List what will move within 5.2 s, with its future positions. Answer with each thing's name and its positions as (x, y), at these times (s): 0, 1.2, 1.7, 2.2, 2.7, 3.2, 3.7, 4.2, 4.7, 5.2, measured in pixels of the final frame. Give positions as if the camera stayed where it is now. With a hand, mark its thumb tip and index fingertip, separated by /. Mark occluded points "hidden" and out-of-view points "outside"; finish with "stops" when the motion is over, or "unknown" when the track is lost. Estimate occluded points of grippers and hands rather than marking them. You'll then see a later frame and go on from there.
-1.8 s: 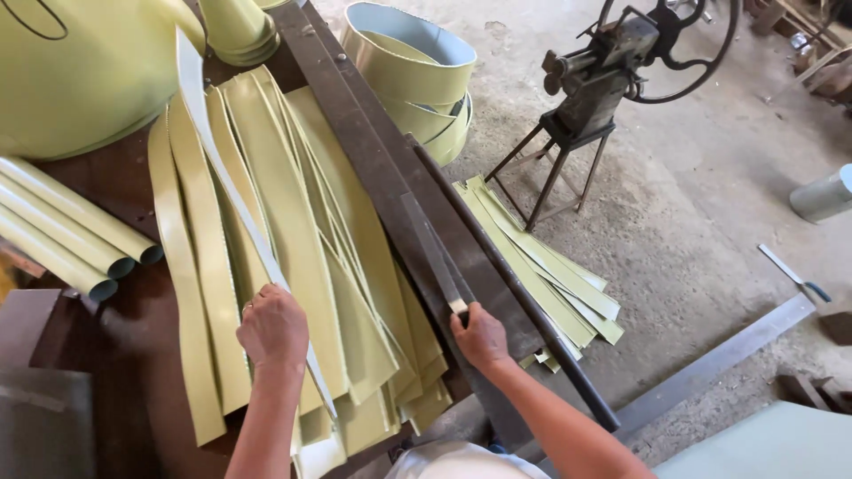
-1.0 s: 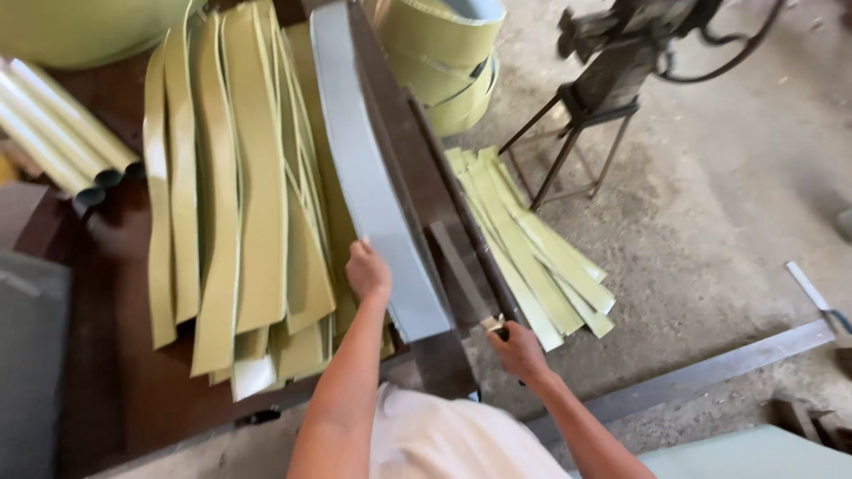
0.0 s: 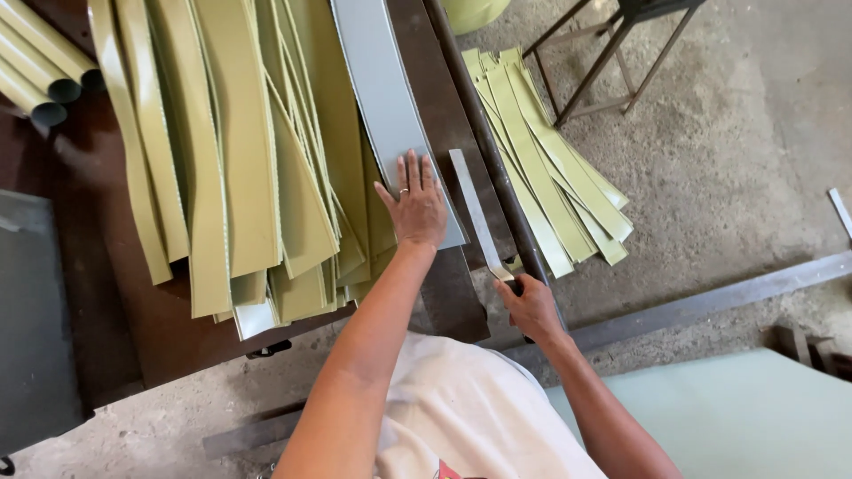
long grey sheet-metal strip: (386, 93) (401, 114) (406, 115) (404, 100) (406, 101) (408, 96) (405, 109) (412, 100) (422, 105) (414, 106)
flat steel bar tool with black handle: (482, 233) (578, 248) (519, 282) (543, 283) (580, 229) (505, 265) (517, 270) (494, 285) (517, 298) (592, 264)
left hand: (437, 183)/(425, 156) (441, 194)/(432, 161) (441, 175)/(434, 145) (440, 176)/(439, 142) (442, 174)/(441, 139) (443, 174)/(443, 139) (442, 173)/(438, 140) (454, 178)/(451, 145) stops
right hand: (497, 285)/(508, 299) (575, 291)/(569, 329) (540, 325)/(542, 345) (558, 319)/(561, 350) (572, 275)/(552, 289) (521, 307)/(519, 313) (528, 318)/(532, 325) (523, 331)/(525, 358) (535, 342)/(535, 372) (570, 321)/(559, 344)

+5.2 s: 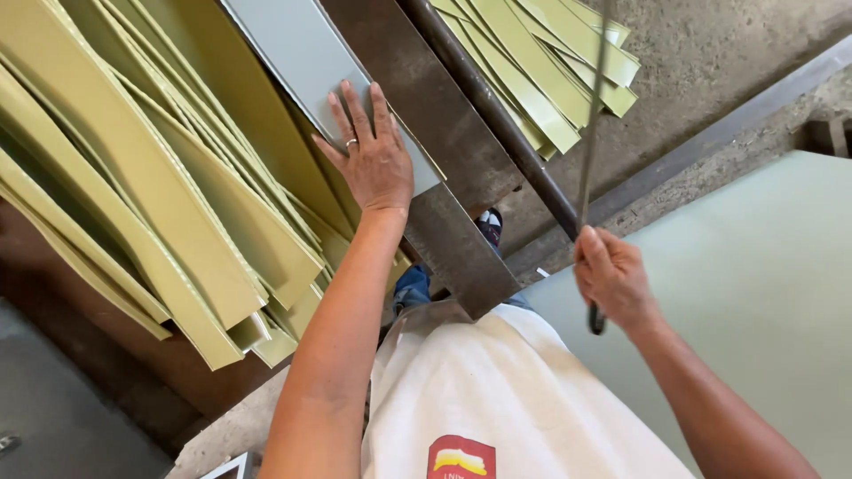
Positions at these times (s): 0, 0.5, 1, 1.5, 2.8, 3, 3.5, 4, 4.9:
long grey sheet-metal strip: (304, 56) (306, 48) (269, 13) outside (294, 17) (286, 11) (287, 14) (288, 12) (313, 48)
flat steel bar tool with black handle: (587, 166) (466, 210) (525, 201) (550, 188) (564, 185) (532, 194) (537, 165) (473, 149) (510, 133)
left hand: (390, 122)/(374, 83) (380, 127)/(353, 87) (356, 80)/(332, 37) (390, 91)/(363, 48) (380, 88)/(355, 46) (379, 91)/(351, 50) (362, 81)/(335, 43) (365, 83)/(338, 42) (418, 146)/(393, 111)
right hand: (578, 242)/(573, 269) (499, 254)/(511, 263) (559, 261)/(565, 245) (579, 235)/(579, 246) (555, 233)/(565, 267) (548, 245)/(567, 277) (537, 199)/(537, 231) (508, 168)/(528, 203) (492, 213)/(529, 225)

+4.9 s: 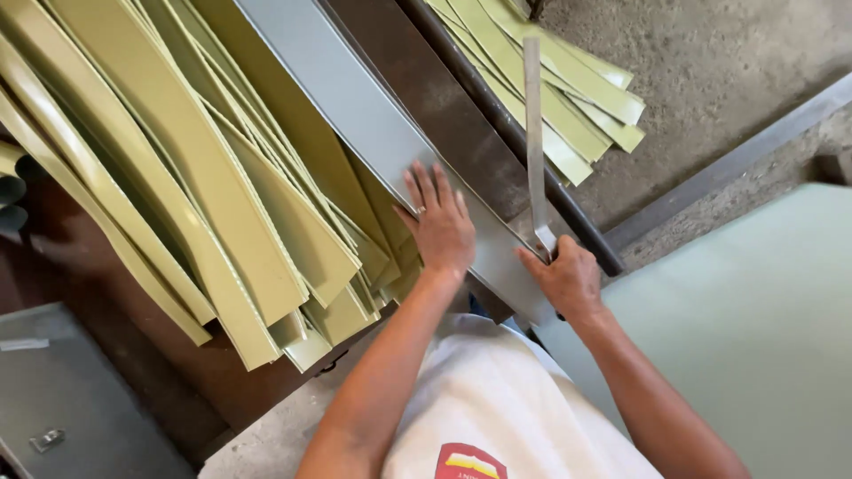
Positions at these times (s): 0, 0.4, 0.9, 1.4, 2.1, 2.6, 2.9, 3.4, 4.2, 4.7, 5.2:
long grey sheet-metal strip: (362, 113) (395, 139) (405, 147) (407, 154) (401, 153) (399, 152) (398, 154) (405, 154) (431, 186) (455, 229) (451, 219)
flat steel bar tool with black handle: (537, 180) (590, 247) (668, 259) (553, 314) (537, 286) (628, 194) (602, 190) (523, 235) (568, 222) (594, 273) (551, 307)
left hand: (453, 193)/(430, 163) (456, 192)/(432, 161) (466, 205)/(444, 174) (464, 206)/(444, 174) (462, 201)/(440, 171) (434, 165)/(417, 135) (434, 168)/(417, 136) (438, 166)/(420, 135) (444, 189)/(423, 162) (444, 189)/(423, 157) (448, 188)/(428, 154)
right hand: (522, 253)/(557, 263) (568, 308)/(595, 320) (668, 303)/(664, 342) (597, 332)/(609, 360) (585, 301)/(604, 334) (629, 261)/(622, 288) (598, 243)/(604, 273) (580, 244)/(582, 269) (569, 295)/(604, 308) (594, 343)/(628, 356) (608, 312)/(612, 341)

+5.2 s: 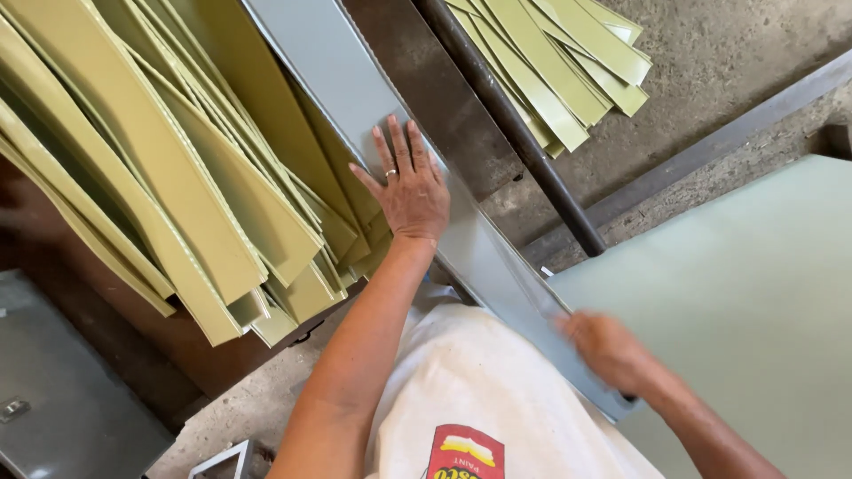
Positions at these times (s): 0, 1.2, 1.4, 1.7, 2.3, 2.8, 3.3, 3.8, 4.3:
long grey sheet-metal strip: (433, 197) (434, 195) (425, 184) (433, 180) (432, 182) (435, 188) (447, 207) (475, 253) (461, 237)
flat steel bar tool with black handle: (532, 293) (548, 219) (594, 213) (513, 226) (558, 181) (537, 207) (564, 196) (589, 233) (507, 221)
left hand: (430, 162)/(409, 124) (426, 151)/(407, 117) (401, 122)/(379, 86) (405, 113)/(383, 73) (410, 112)/(388, 74) (407, 111)/(387, 73) (405, 115)/(383, 78) (385, 110)/(360, 74) (386, 105)/(362, 67)
right hand: (591, 301)/(592, 330) (569, 278)/(588, 304) (618, 247)/(623, 278) (564, 260)/(584, 285) (567, 217)/(574, 250) (560, 236)/(578, 263) (550, 264)/(583, 283) (591, 293)/(615, 319) (543, 268)/(566, 291)

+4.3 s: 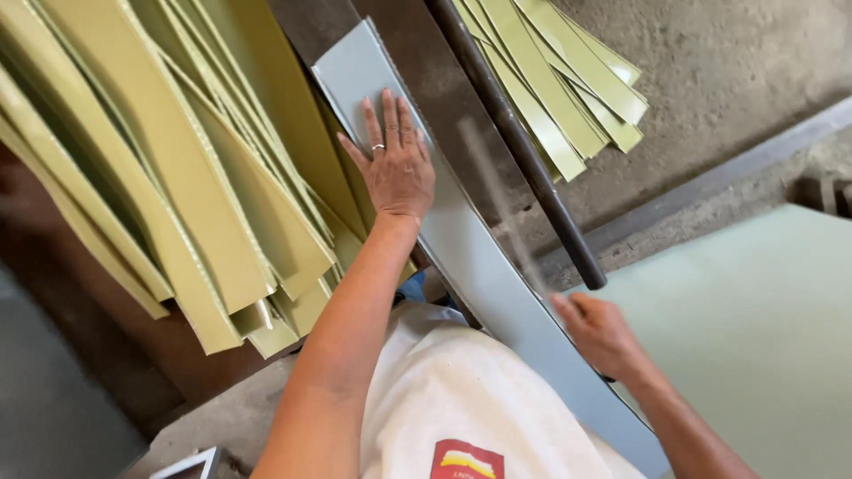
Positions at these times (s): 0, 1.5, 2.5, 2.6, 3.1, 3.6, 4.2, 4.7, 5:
long grey sheet-metal strip: (479, 266) (481, 250) (482, 254) (485, 249) (487, 255) (490, 262) (500, 274) (368, 131) (376, 120)
flat steel bar tool with black handle: (522, 253) (618, 121) (472, 155) (523, 139) (539, 82) (468, 160) (597, 257) (480, 122) (534, 195)
left hand: (418, 134)/(399, 96) (393, 95)/(373, 61) (397, 94)/(376, 58) (396, 93)/(376, 59) (399, 93)/(374, 57) (400, 96)/(376, 59) (405, 100)/(374, 63) (445, 219)/(419, 184) (449, 212)/(413, 175)
right hand: (556, 302)/(575, 326) (618, 185)/(612, 223) (519, 193)/(536, 228) (534, 173)/(547, 211) (522, 145)/(526, 186) (506, 196)/(528, 220) (577, 319)/(606, 336) (478, 191)/(495, 205) (526, 258)/(547, 262)

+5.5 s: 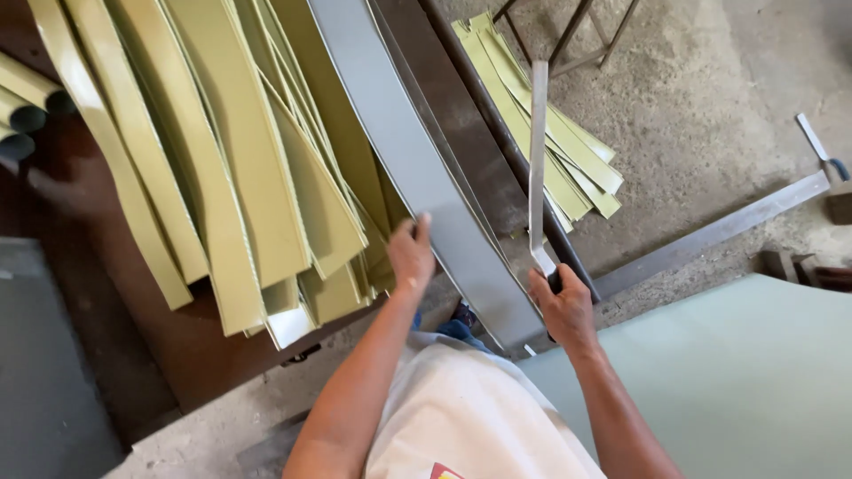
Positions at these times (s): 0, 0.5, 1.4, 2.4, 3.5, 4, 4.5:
long grey sheet-metal strip: (405, 146) (383, 143) (381, 128) (394, 152) (395, 134) (395, 122) (405, 133)
flat steel bar tool with black handle: (537, 200) (485, 233) (461, 217) (561, 260) (578, 182) (529, 158) (509, 247)
left hand: (426, 212)/(420, 229) (407, 188)/(392, 205) (402, 167)/(389, 195) (400, 172)/(388, 197) (415, 184)/(375, 166) (429, 187)/(389, 152) (438, 200)/(399, 162)
right hand: (532, 273)/(540, 285) (511, 294)/(524, 306) (495, 256)/(509, 274) (545, 340)/(558, 352) (550, 285)/(557, 305) (502, 252)/(521, 267) (519, 293)/(537, 311)

